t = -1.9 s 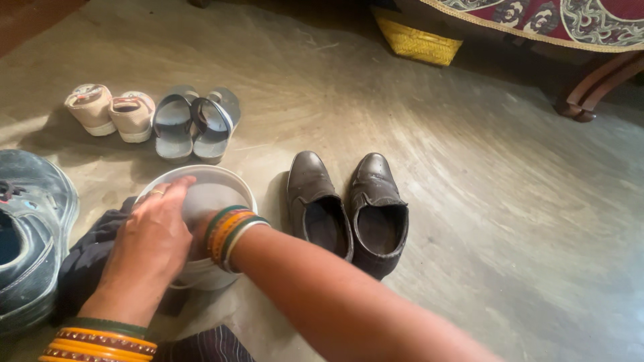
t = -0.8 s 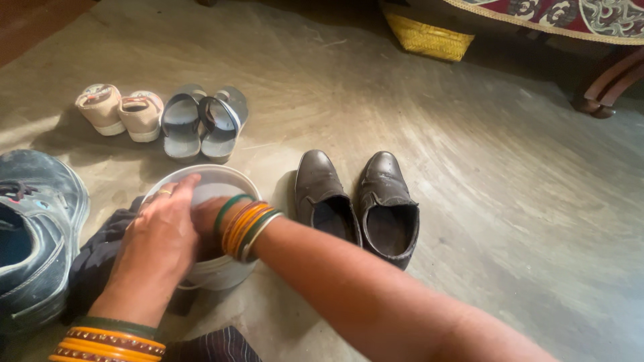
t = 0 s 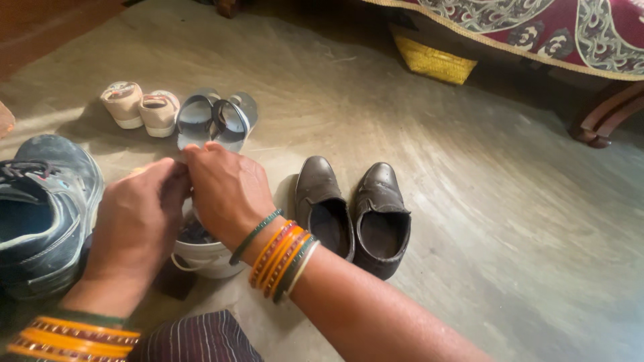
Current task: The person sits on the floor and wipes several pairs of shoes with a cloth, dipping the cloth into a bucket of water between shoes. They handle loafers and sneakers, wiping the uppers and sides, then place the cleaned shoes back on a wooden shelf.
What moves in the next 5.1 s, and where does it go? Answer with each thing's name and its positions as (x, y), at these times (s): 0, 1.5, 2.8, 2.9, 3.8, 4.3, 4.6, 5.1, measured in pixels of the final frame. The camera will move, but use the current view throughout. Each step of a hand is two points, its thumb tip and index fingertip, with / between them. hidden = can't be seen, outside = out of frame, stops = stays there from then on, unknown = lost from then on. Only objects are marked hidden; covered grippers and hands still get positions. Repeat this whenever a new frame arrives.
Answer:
left hand: (181, 174)/(183, 177) outside outside outside unknown
right hand: (204, 180)/(197, 166) outside outside outside unknown

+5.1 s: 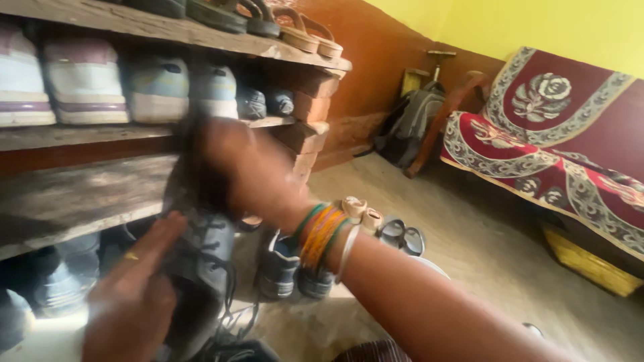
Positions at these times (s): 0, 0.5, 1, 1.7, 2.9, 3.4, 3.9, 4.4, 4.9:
dark wiping cloth: (209, 166) (207, 230) (215, 286) (230, 243) (192, 195) (231, 156) (196, 193) (137, 245) (155, 287)
dusty black lace-up shoe: (196, 256) (154, 226) (148, 220) (160, 234) (232, 280) (208, 265) (157, 313) (105, 330) (96, 347)
left hand: (152, 282)/(175, 225) (109, 256)/(110, 223) (117, 252)/(104, 217) (114, 275)/(116, 225) (190, 303)/(230, 273) (153, 301)/(191, 258) (117, 303)/(151, 255) (56, 329)/(77, 297) outside/(75, 328)
right hand: (224, 173)/(193, 130) (218, 243)/(206, 208) (201, 270)/(197, 226) (228, 246)/(240, 212) (215, 208)/(189, 187) (237, 185)/(218, 144) (223, 211)/(170, 198) (169, 257)/(137, 217) (177, 293)/(148, 254)

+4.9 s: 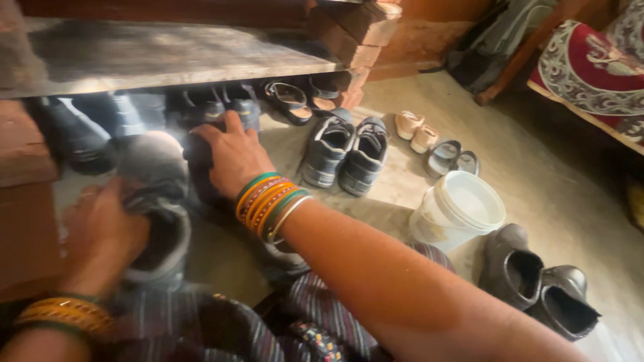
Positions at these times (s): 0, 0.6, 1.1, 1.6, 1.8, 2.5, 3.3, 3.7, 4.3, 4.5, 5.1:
dark wiping cloth: (201, 161) (240, 181) (260, 193) (284, 183) (304, 171) (264, 176) (313, 141) (320, 128) (353, 103) outside (310, 85)
dusty black lace-up shoe: (272, 251) (272, 251) (288, 226) (303, 218) (305, 219) (303, 212) (285, 195) (297, 110) (290, 55) (314, 105) (316, 153)
left hand: (134, 220)/(135, 185) (247, 207)/(209, 194) (242, 186)/(219, 203) (269, 190)/(254, 173) (286, 205)/(252, 184) (286, 213)/(239, 162) (235, 186)/(229, 167) (234, 127)/(228, 100) (230, 86)/(225, 60) (267, 104)/(277, 77) (259, 144)/(271, 118)
right hand: (220, 171)/(195, 129) (256, 189)/(249, 157) (265, 190)/(270, 182) (293, 184)/(300, 171) (311, 160)/(322, 139) (279, 188)/(266, 172) (321, 139)/(326, 101) (327, 147)/(321, 115) (358, 120)/(359, 92) (322, 43)/outside (331, 101)/(309, 73)

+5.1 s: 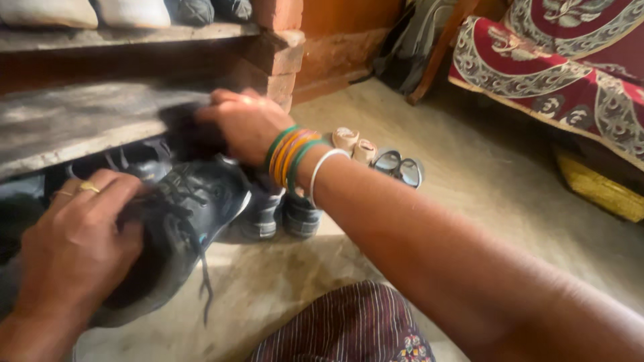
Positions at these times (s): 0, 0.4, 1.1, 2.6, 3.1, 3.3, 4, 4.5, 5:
dark wiping cloth: (196, 131) (180, 177) (245, 166) (234, 177) (233, 179) (266, 124) (234, 118) (271, 161) (253, 129)
dusty black lace-up shoe: (176, 231) (167, 262) (176, 229) stops
dark sneaker with grey trim and blue insole: (260, 213) (260, 213) (260, 213) (246, 220) (252, 216) (251, 201) (242, 174) (208, 125) (190, 99)
left hand: (127, 219)/(136, 185) (131, 258)/(118, 236) (227, 191)/(214, 184) (243, 222)/(237, 209) (235, 205)/(225, 204) (232, 205)/(220, 194) (212, 159)/(204, 140) (172, 127)/(160, 103) (153, 102)/(145, 88)
right hand: (226, 143)/(191, 117) (194, 173)/(164, 142) (249, 168)/(246, 142) (229, 188)/(237, 165) (237, 186)/(231, 167) (264, 140)/(266, 113) (263, 128)/(237, 98) (266, 153)/(256, 122) (253, 137)/(250, 110)

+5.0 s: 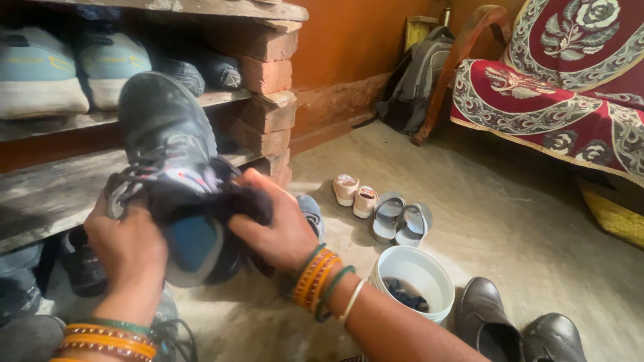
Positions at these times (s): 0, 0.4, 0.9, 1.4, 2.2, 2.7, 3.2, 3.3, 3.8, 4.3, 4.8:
dark wiping cloth: (236, 211) (212, 139) (231, 189) (270, 218) (299, 214) (311, 218) (321, 212) (348, 174) (278, 157) (341, 121) (340, 157)
dark sneaker with grey trim and blue insole: (176, 181) (214, 227) (227, 266) (217, 299) (219, 267) stops
dark sneaker with grey trim and blue insole: (308, 219) (308, 219) (308, 219) (308, 219) (303, 243) (307, 214) (305, 182) (307, 203) (318, 200) (341, 204) (356, 137)
left hand: (137, 190)/(132, 175) (187, 207)/(183, 171) (205, 243)/(204, 225) (197, 278)/(168, 258) (289, 246)/(273, 249) (277, 251)/(265, 254) (272, 216)/(249, 186) (275, 221)/(251, 184) (279, 221)/(257, 177) (294, 215)/(280, 174) (302, 198)/(304, 146)
right hand: (237, 220)/(233, 191) (213, 155)/(208, 114) (246, 204)/(227, 173) (271, 222)/(269, 195) (297, 228)/(310, 204) (317, 231)/(325, 203) (336, 192)/(343, 170) (355, 156)/(363, 139) (270, 176)/(266, 168) (335, 147)/(333, 114) (335, 145)/(340, 135)

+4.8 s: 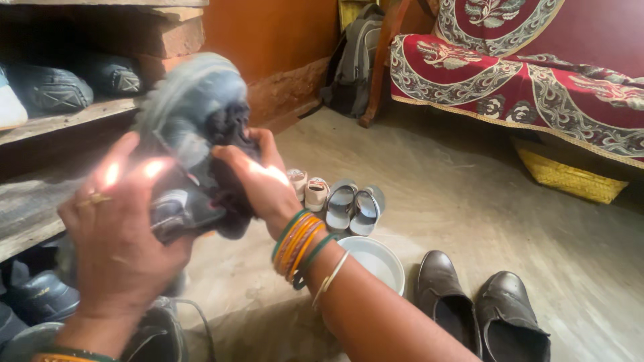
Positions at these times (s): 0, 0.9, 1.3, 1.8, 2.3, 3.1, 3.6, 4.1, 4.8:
dark wiping cloth: (233, 166) (171, 158) (232, 177) (233, 227) (250, 223) (304, 248) (311, 250) stops
white plastic bucket: (367, 268) (367, 268) (367, 268) (367, 268) (367, 268) (367, 268) (359, 284) (356, 292) (328, 316)
dark sneaker with grey trim and blue insole: (186, 151) (177, 188) (195, 214) (206, 285) (203, 301) (216, 309) stops
left hand: (191, 223)/(169, 163) (160, 174)/(135, 141) (162, 208)/(168, 202) (182, 275)/(162, 267) (190, 286)/(164, 262) (293, 249)/(296, 220) (342, 282)/(353, 268) (336, 314)/(343, 301) (328, 262)/(328, 279)
right hand: (225, 153)/(238, 139) (197, 160)/(198, 131) (245, 175)/(250, 161) (232, 228)/(243, 210) (247, 228)/(257, 211) (319, 257)/(325, 248) (337, 299)/(337, 297) (336, 295)/(337, 297) (321, 292)/(320, 292)

